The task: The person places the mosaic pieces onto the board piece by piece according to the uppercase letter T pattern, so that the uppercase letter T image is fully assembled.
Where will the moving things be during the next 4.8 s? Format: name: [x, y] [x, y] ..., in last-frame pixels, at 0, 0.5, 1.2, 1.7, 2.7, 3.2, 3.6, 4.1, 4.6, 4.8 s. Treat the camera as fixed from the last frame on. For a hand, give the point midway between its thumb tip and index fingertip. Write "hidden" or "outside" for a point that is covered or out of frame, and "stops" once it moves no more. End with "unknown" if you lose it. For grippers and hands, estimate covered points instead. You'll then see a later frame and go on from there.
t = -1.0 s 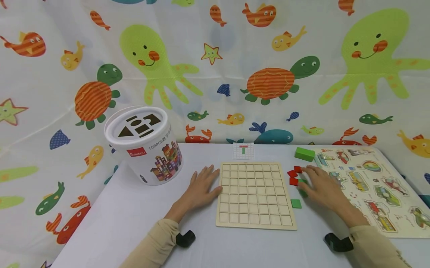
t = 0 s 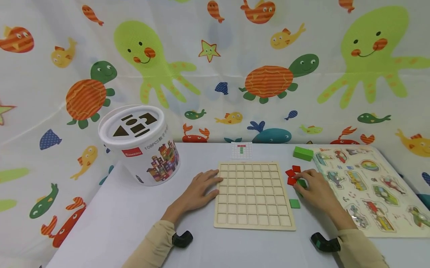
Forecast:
red square mosaic tile: [292, 181] [291, 179] [281, 177] [270, 175] [254, 175] [246, 174] [241, 174] stops
right hand: [292, 183] [291, 181] [281, 175] [270, 174] [253, 173] [245, 171] [240, 172] [238, 174] [243, 173] [253, 171]

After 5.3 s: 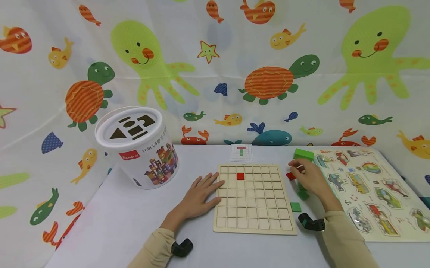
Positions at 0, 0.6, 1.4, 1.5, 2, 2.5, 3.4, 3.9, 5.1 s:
red square mosaic tile: [297, 171] [297, 171] [293, 166] [290, 166] [274, 169] [263, 171] [252, 175] [250, 176] [249, 177]
right hand: [287, 167] [297, 170] [295, 165] [292, 165] [276, 167] [264, 171] [251, 174] [249, 175] [253, 174]

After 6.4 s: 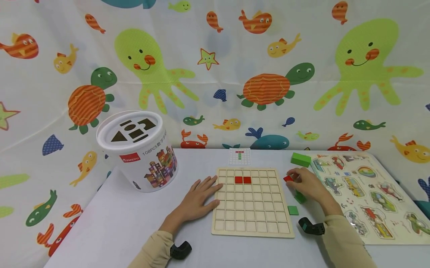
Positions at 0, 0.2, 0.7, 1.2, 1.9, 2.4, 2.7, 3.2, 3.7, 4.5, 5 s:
red square mosaic tile: [288, 179] [288, 179] [288, 179] [283, 176] [271, 177] [265, 179] [263, 179] [260, 180] [257, 180] stops
right hand: [284, 180] [284, 181] [286, 178] [283, 173] [272, 176] [266, 177] [264, 177] [260, 178] [257, 177] [267, 177] [276, 186]

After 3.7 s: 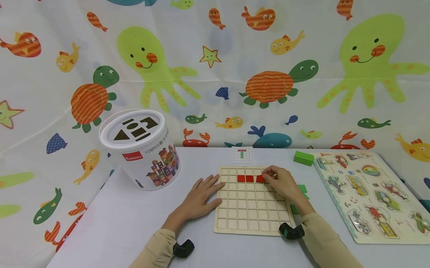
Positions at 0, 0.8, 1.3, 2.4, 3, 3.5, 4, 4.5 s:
green square mosaic tile: [295, 209] [295, 209] [295, 209] [296, 208] [296, 204] [292, 199] [284, 196] [275, 193]
right hand: [260, 176] [270, 176] [279, 185] [292, 211] [292, 206] [288, 202] [280, 198] [270, 195]

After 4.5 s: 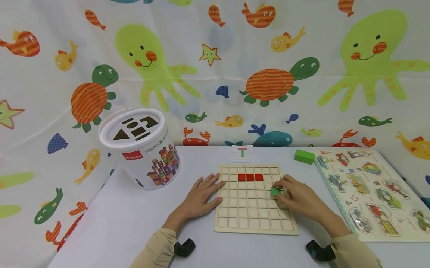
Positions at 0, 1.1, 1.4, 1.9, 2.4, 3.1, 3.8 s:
green square mosaic tile: [275, 191] [264, 185] [261, 184] [257, 184] [255, 185] [252, 185] [251, 185]
right hand: [271, 194] [260, 187] [256, 186] [252, 185] [251, 186] stops

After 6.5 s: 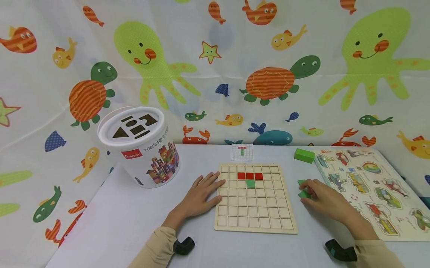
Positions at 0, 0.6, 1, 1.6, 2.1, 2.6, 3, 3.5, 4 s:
green square mosaic tile: [304, 194] [305, 195] [305, 194] [299, 191] [295, 188] [287, 187] [280, 187] [271, 187] [261, 189]
right hand: [298, 196] [303, 198] [302, 197] [296, 192] [292, 191] [283, 190] [276, 190] [267, 189] [257, 191]

